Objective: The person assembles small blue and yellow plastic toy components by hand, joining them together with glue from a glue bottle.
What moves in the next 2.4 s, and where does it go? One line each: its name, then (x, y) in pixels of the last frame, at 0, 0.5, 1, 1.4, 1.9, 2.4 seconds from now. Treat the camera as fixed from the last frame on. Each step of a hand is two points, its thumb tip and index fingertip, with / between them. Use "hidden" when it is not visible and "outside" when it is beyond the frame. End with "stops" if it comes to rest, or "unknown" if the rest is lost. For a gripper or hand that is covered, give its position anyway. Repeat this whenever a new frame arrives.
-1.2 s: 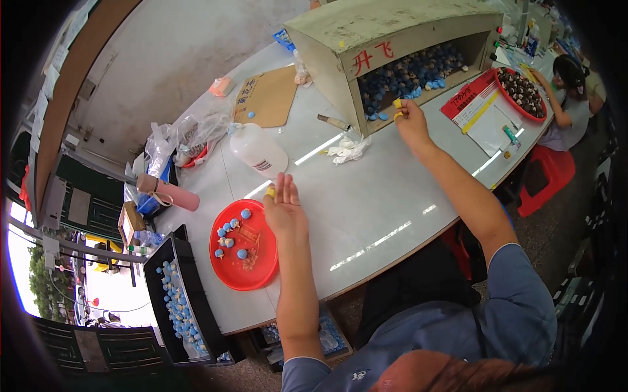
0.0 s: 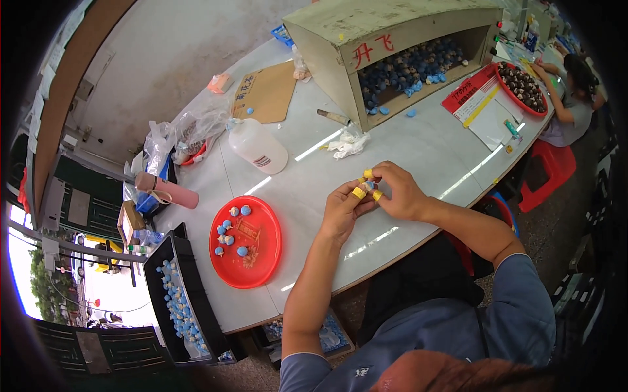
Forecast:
small blue and white toy piece: (370, 185) (362, 190) (370, 192) (373, 199) (378, 204) (373, 202)
small translucent glue bottle: hidden hidden (433, 150) (407, 191) (402, 199) (398, 208)
left hand: (363, 184)/(370, 182) (361, 193)/(360, 183) (369, 194)/(370, 186) (374, 199)/(374, 192) (378, 206)/(378, 198) (372, 203)/(374, 196)
right hand: (376, 191)/(374, 175) (508, 160)/(528, 158) (429, 155)/(433, 142) (399, 197)/(398, 181) (396, 203)/(398, 192) (392, 210)/(395, 198)

